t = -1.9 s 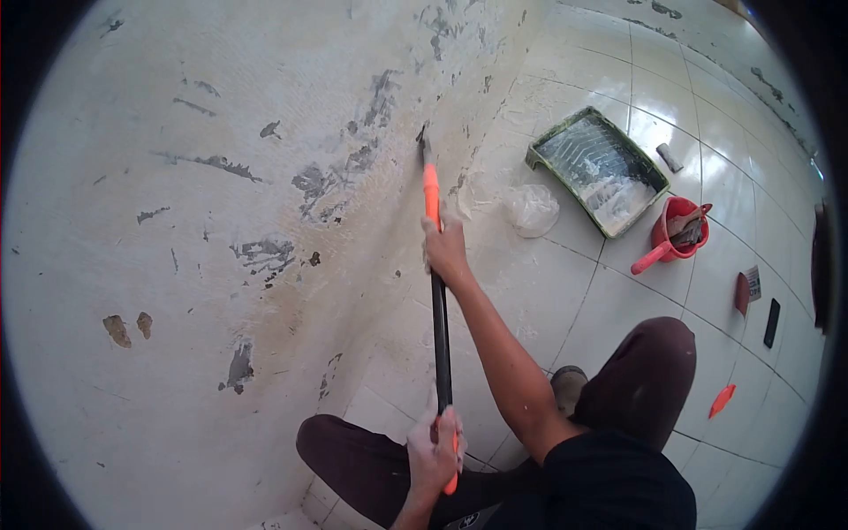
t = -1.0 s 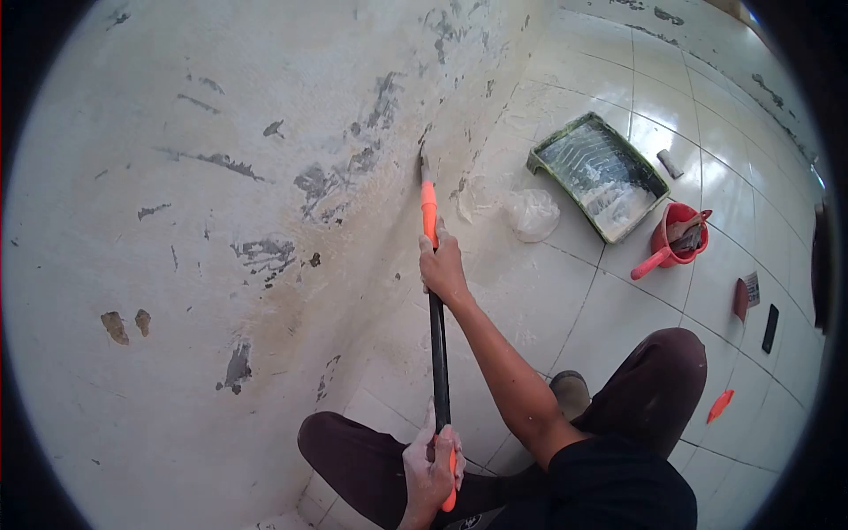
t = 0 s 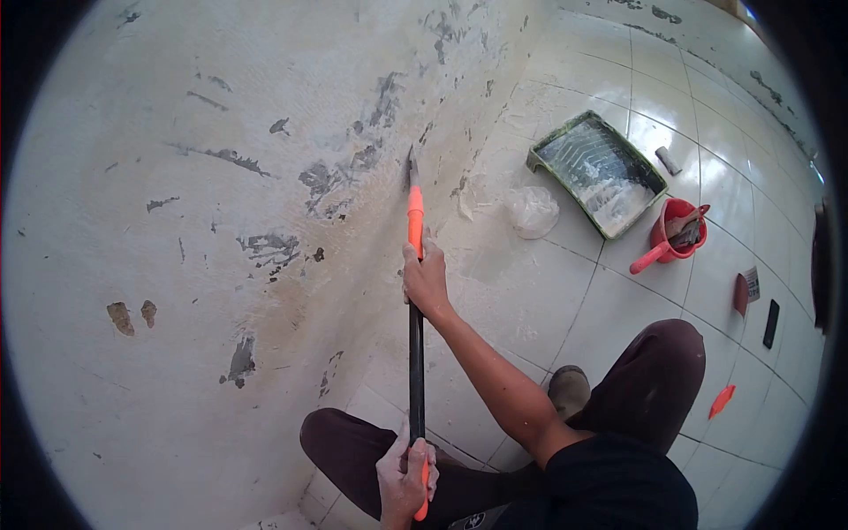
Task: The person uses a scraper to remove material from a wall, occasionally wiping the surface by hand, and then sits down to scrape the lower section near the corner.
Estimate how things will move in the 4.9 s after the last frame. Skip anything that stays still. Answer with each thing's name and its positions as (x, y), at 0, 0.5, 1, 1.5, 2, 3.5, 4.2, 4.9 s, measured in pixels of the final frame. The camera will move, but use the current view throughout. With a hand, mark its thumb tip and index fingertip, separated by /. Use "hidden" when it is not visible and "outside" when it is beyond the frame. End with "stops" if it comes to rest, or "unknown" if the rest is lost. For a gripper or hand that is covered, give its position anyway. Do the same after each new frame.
long black and orange scraper: (416, 333) (431, 301) (462, 268) (456, 257) (473, 232) (465, 236) (459, 258) (402, 303)
left hand: (422, 442)/(414, 416) (438, 409)/(443, 395) (486, 380)/(492, 387) (471, 364)/(480, 386) (489, 328)/(478, 306) (472, 324)/(477, 338) (467, 335)/(472, 359) (387, 449)/(373, 393)
right hand: (408, 246)/(425, 225) (421, 215)/(437, 195) (442, 185)/(452, 173) (439, 173)/(451, 161) (453, 156)/(456, 154) (452, 166)/(461, 160) (450, 192)/(456, 188) (412, 230)/(420, 222)

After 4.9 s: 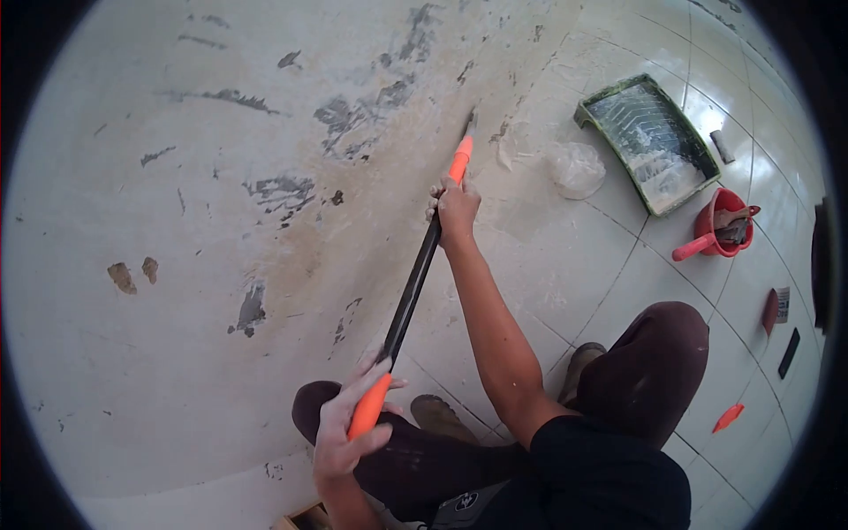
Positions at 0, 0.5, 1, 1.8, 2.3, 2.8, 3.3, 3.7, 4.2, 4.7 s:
long black and orange scraper: (424, 258) (369, 309) (312, 362) (328, 347) (325, 345) (344, 354) (408, 340) (435, 304) (467, 271) (444, 270)

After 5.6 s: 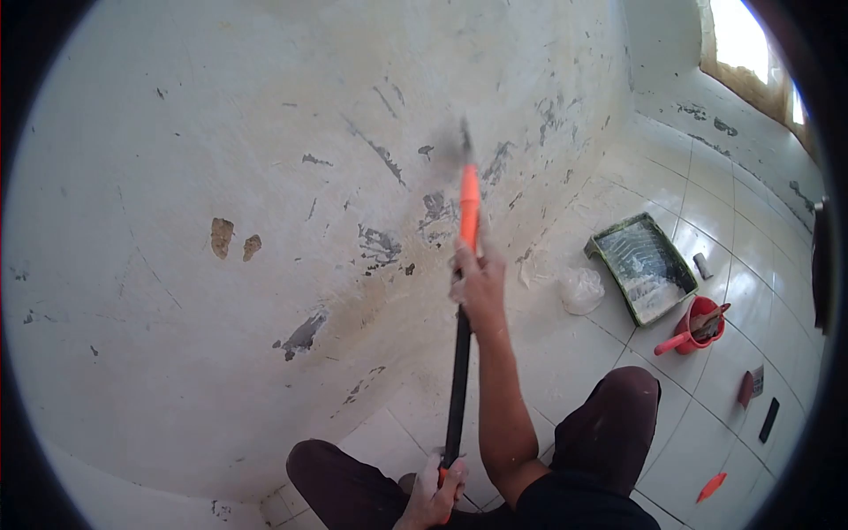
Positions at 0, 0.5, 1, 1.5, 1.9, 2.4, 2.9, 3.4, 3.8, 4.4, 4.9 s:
long black and orange scraper: (462, 344) (450, 344) (471, 330) (351, 324) (244, 320) (354, 375) (357, 305) (394, 296) (407, 299) (399, 323) (371, 316)
left hand: (452, 466)/(461, 468) (447, 462)/(449, 453) (461, 462)/(460, 456) (200, 372)/(288, 425) (117, 301)/(89, 343) (344, 281)/(357, 340) (392, 289)/(406, 307) (407, 294)/(417, 310) (412, 303)/(420, 316) (417, 309)/(425, 322) (396, 305)/(402, 322)
right hand: (459, 243)/(476, 217) (440, 253)/(465, 218) (465, 238)/(485, 220) (406, 270)/(415, 279) (334, 283)/(338, 296) (385, 282)/(374, 291) (43, 131)/(261, 297) outside/(475, 174) (306, 33)/(553, 195) (264, 244)/(435, 290) unknown

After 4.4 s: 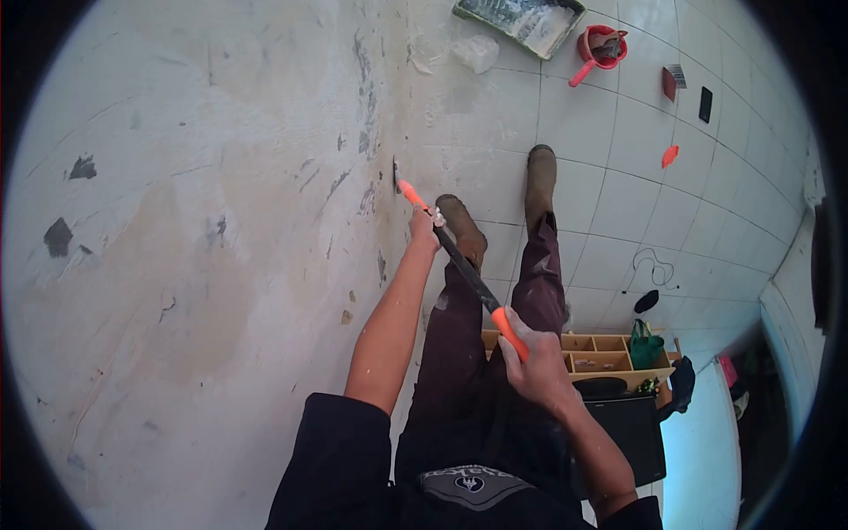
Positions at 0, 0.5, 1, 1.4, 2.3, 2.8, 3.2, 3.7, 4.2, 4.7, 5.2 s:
long black and orange scraper: (458, 260) (461, 280) (452, 257) (460, 264) (451, 321) (454, 299) (459, 304) (460, 280) (462, 285) (461, 276) (463, 212)
left hand: (415, 199)/(429, 204) (415, 220)/(429, 226) (416, 203)/(429, 207) (423, 213)/(435, 218) (413, 267)/(427, 271) (414, 245)/(429, 249) (413, 248)/(429, 253) (415, 229)/(430, 234) (415, 227)/(430, 232) (413, 216)/(429, 220) (419, 167)/(433, 170)
right hand: (505, 345)/(513, 309) (519, 381)/(527, 340) (491, 340)/(498, 305) (511, 350)/(516, 314) (521, 447)/(529, 407) (520, 419)/(528, 376) (530, 431)/(539, 387) (527, 410)/(536, 364) (535, 419)/(546, 374) (537, 411)/(546, 363) (531, 314)/(535, 272)

